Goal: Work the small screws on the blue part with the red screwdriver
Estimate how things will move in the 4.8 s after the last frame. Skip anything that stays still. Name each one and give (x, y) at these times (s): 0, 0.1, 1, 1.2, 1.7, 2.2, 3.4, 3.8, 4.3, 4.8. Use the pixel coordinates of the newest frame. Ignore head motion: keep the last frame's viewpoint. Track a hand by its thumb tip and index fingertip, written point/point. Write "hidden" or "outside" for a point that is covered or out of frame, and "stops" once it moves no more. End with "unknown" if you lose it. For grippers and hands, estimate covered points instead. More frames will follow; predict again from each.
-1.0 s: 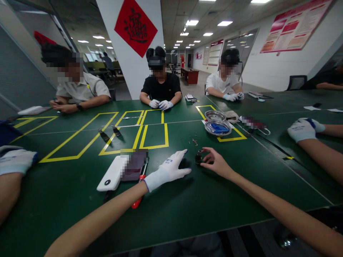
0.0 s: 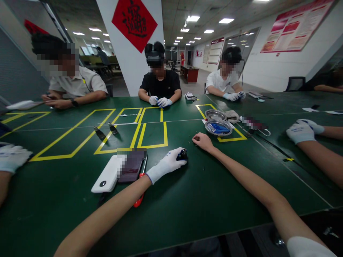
small dark part with metal tip: (182, 155) (182, 155) (187, 145) (184, 148) (185, 147) (185, 148) (179, 144) stops
small screw: hidden hidden (194, 140) (188, 145) (189, 146) (186, 149) hidden hidden hidden hidden
small screw: hidden hidden hidden hidden hidden hidden hidden hidden (191, 136) (182, 142)
left hand: (186, 162)/(188, 153) (186, 162)/(187, 153) (192, 152)/(192, 146) (187, 154)/(187, 147) (188, 154)/(186, 148) (187, 155)/(185, 150) (183, 149)/(181, 142) (183, 148)/(180, 142) stops
right hand: (193, 140)/(194, 140) (193, 140)/(193, 140) (194, 140)/(193, 140) (190, 146)/(188, 145) (191, 147)/(189, 145) (188, 151)/(185, 151) (197, 134)/(195, 133) (193, 138)/(192, 138) (190, 137)/(191, 137) (183, 142)/(182, 142)

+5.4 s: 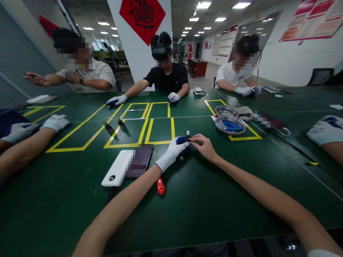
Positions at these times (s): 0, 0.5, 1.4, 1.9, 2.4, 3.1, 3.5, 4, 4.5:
small screw: hidden hidden hidden (198, 135) (191, 137) (189, 140) hidden hidden hidden
right hand: (192, 143)/(189, 140) (205, 132)/(203, 128) (202, 134)/(202, 134) (197, 134)/(198, 134) (191, 138)/(191, 139) (191, 142)/(189, 142) (207, 129)/(205, 128) (200, 136)/(200, 136) (200, 136)/(200, 136)

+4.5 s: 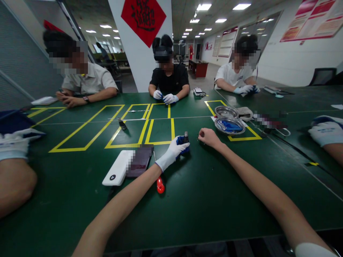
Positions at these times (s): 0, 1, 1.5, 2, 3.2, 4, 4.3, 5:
small dark part with metal tip: (185, 138) (186, 136) (185, 137) hidden (183, 144) stops
red-handled screwdriver: (160, 184) (160, 184) (160, 184) (160, 184) (222, 140) stops
small screw: (199, 138) (190, 135) hidden hidden hidden hidden hidden hidden
right hand: (199, 137)/(199, 137) (191, 136)/(191, 136) (195, 141)/(195, 141) (172, 172)/(167, 173) (230, 138)/(229, 138) (226, 141)/(228, 138) stops

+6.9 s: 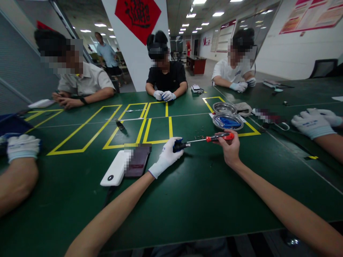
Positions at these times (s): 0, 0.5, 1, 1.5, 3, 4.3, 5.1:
small dark part with metal tip: (181, 146) (182, 148) (180, 147) (180, 147) (176, 139) (176, 140) (177, 143)
red-handled screwdriver: (220, 138) (217, 139) (217, 139) (215, 140) stops
left hand: (182, 150)/(182, 140) (182, 152)/(184, 142) (181, 151)/(183, 143) (182, 151)/(182, 145) (180, 144)/(178, 138) (179, 144)/(177, 135) (181, 146)/(179, 141)
right hand: (221, 138)/(226, 131) (217, 139)/(223, 133) (217, 141)/(222, 134) (216, 140)/(220, 134) (216, 141)/(220, 134) (216, 141)/(220, 135) (214, 144)/(219, 136)

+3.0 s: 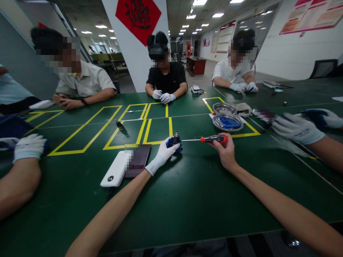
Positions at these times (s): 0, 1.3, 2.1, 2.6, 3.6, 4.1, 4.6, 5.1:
small dark part with metal tip: (176, 140) (176, 141) (177, 144) (177, 144) (160, 131) (96, 132) (99, 134) (103, 136)
left hand: (180, 145)/(178, 139) (179, 144)/(176, 136) (180, 147)/(178, 141) (180, 147)/(180, 142) (162, 130)/(162, 129) (109, 129)/(101, 127) unknown

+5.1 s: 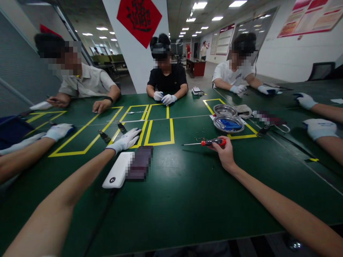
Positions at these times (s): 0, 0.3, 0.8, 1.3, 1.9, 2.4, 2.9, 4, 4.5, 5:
red-handled screwdriver: (213, 142) (215, 141) (225, 138) (231, 136) (195, 166) (177, 188) stops
small dark part with metal tip: (263, 131) (263, 131) (263, 131) (263, 131) (263, 131) (270, 131) (259, 134) (188, 150) (187, 148) (180, 136)
left hand: (140, 138)/(141, 131) (154, 128)/(154, 124) (190, 126)/(191, 123) (186, 116)/(193, 117) (192, 157)/(191, 161) (188, 166)/(189, 164) (191, 169)/(190, 168) (189, 158)/(188, 145) (191, 154)/(191, 148) (184, 140)/(182, 136)
right hand: (215, 143)/(219, 138) (215, 142)/(220, 137) (224, 139)/(231, 135) (228, 138)/(236, 134) (194, 170)/(194, 162) (263, 132)/(274, 131) (257, 137)/(260, 137) (193, 142)/(191, 141) (191, 141)/(189, 141) (190, 142)/(189, 143)

